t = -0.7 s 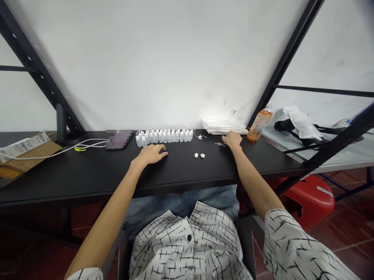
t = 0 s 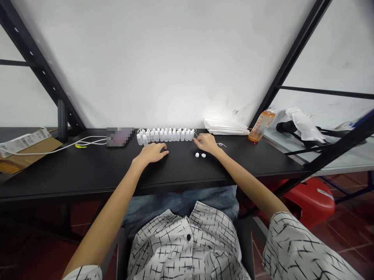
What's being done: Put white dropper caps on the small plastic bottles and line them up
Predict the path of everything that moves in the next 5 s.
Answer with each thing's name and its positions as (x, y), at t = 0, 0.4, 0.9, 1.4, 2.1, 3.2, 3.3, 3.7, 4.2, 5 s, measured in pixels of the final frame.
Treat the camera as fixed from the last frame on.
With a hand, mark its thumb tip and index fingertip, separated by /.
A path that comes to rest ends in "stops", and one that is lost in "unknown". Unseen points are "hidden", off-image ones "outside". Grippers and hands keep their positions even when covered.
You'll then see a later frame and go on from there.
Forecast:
small translucent plastic bottle: hidden hidden (201, 144) (201, 144) (201, 144) (201, 144) (201, 144) (200, 140) (169, 138) (174, 140)
thin white plastic cap tether: hidden hidden hidden hidden (204, 136) (206, 134) (206, 133) (209, 129) (180, 131) (176, 138)
left hand: (168, 151)/(165, 149) (168, 151)/(165, 149) (168, 151)/(165, 149) (168, 151)/(165, 149) (167, 151)/(165, 149) (204, 145)/(198, 140) (205, 146)/(199, 142) (201, 144)/(198, 143) (171, 141)/(168, 144) (176, 141)/(174, 146)
right hand: (194, 138)/(198, 144) (195, 137)/(199, 144) (211, 129)/(209, 132) (207, 139)/(203, 138) (204, 139)/(203, 139) (203, 131)/(206, 133) (204, 131)/(207, 132) (207, 124)/(210, 126) (180, 130)/(180, 131) (173, 137)/(176, 136)

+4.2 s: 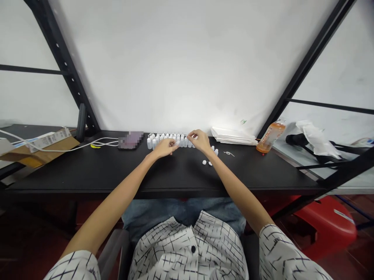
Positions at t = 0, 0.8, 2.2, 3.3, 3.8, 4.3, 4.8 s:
thin white plastic cap tether: (188, 137) (184, 143) (184, 146) hidden hidden hidden hidden
left hand: (179, 146)/(176, 149) (184, 147)/(182, 152) (182, 148)/(183, 147) (180, 145)/(180, 147) (179, 145)/(182, 144) stops
right hand: (188, 136)/(188, 137) (182, 143)/(184, 142) (182, 146)/(184, 145) (179, 148)/(180, 145) (181, 146)/(183, 144) stops

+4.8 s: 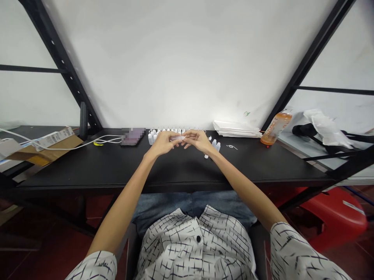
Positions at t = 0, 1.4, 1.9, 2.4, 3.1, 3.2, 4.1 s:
thin white plastic cap tether: hidden (184, 145) (184, 146) (185, 143) (186, 137) (186, 135) (178, 137)
left hand: (183, 141)/(184, 139) (183, 138)/(184, 138) (186, 140)/(184, 138) (183, 140)/(185, 136) (188, 138)/(186, 137) (186, 134)/(185, 134) (179, 130)/(176, 134)
right hand: (182, 140)/(183, 137) (183, 139)/(185, 135) (184, 140)/(185, 139) (184, 139)/(185, 137) (187, 135)/(186, 134) (188, 133)/(187, 132) (187, 138)/(187, 140)

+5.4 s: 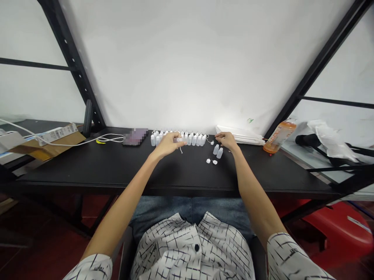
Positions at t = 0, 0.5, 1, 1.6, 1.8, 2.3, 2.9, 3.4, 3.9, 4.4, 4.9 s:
small translucent plastic bottle: (179, 140) (182, 145) (183, 144) (183, 143) (184, 141) (187, 143) (186, 145) stops
white dropper cap: (212, 143) (212, 143) (216, 142) (218, 138) (206, 134) (191, 141) (189, 144) stops
left hand: (187, 142)/(180, 144) (190, 150)/(181, 152) (188, 147)/(186, 149) (183, 144)/(188, 143) (184, 142)/(189, 140) (187, 146)/(185, 148) (186, 146)/(186, 150) (186, 147)/(190, 150) (185, 148)/(191, 147) (184, 148)/(188, 147) (183, 147)/(189, 141)
right hand: (216, 139)/(214, 138) (214, 141)/(212, 142) (219, 145)/(216, 145) (217, 140)/(217, 140) (204, 134)/(204, 133) (192, 144)/(188, 141) (187, 140)/(193, 148) (186, 142)/(188, 143) (185, 140)/(191, 152) (185, 144)/(187, 145) (186, 144)/(186, 142)

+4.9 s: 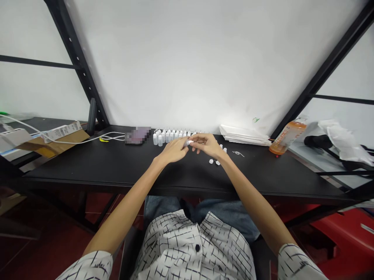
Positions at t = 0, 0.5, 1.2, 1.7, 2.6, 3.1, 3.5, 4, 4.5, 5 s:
small translucent plastic bottle: (187, 144) (188, 142) (190, 144) (189, 143) (190, 139) (182, 136) (185, 137) (187, 138) stops
white dropper cap: (191, 142) (191, 142) (193, 143) (192, 141) (192, 137) (185, 134) (188, 135) (189, 137) (190, 138) (189, 140)
left hand: (185, 147)/(192, 140) (185, 147)/(190, 135) (189, 147)/(195, 141) (191, 145)/(196, 146) (192, 143)/(193, 141) (186, 137)/(187, 134) (189, 136)/(189, 136) (189, 138)/(191, 138) (190, 139)/(191, 141) (188, 142)/(188, 144)
right hand: (189, 144)/(189, 142) (190, 137)/(193, 146) (190, 136)/(196, 148) (190, 138)/(195, 145) (195, 130)/(195, 142) (195, 134)/(197, 136) (199, 133)/(197, 132) (196, 136)/(194, 137) (195, 137)/(193, 138) (192, 143)/(190, 139)

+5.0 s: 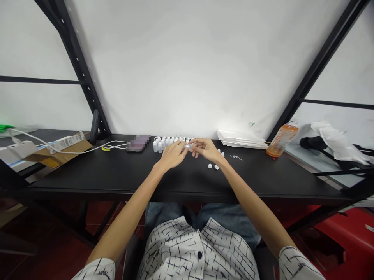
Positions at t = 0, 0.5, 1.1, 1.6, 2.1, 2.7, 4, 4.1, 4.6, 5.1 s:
small translucent plastic bottle: (185, 147) (184, 150) (185, 151) (185, 152) (184, 148) (188, 148) (164, 147) stops
white dropper cap: (188, 146) (187, 149) (187, 150) (187, 151) (186, 147) (191, 145) (165, 143) stops
left hand: (187, 147)/(187, 150) (186, 151)/(188, 151) (186, 152)/(188, 152) (186, 152)/(188, 154) (186, 147)/(187, 150) (189, 148)/(185, 156) (165, 153)/(162, 158) stops
right hand: (191, 149)/(188, 145) (192, 152)/(188, 148) (192, 153)/(190, 148) (190, 154)/(189, 149) (193, 144)/(190, 142) (192, 143)/(193, 144) (168, 140)/(165, 141) (167, 140)/(165, 142) (175, 133)/(172, 134) unknown

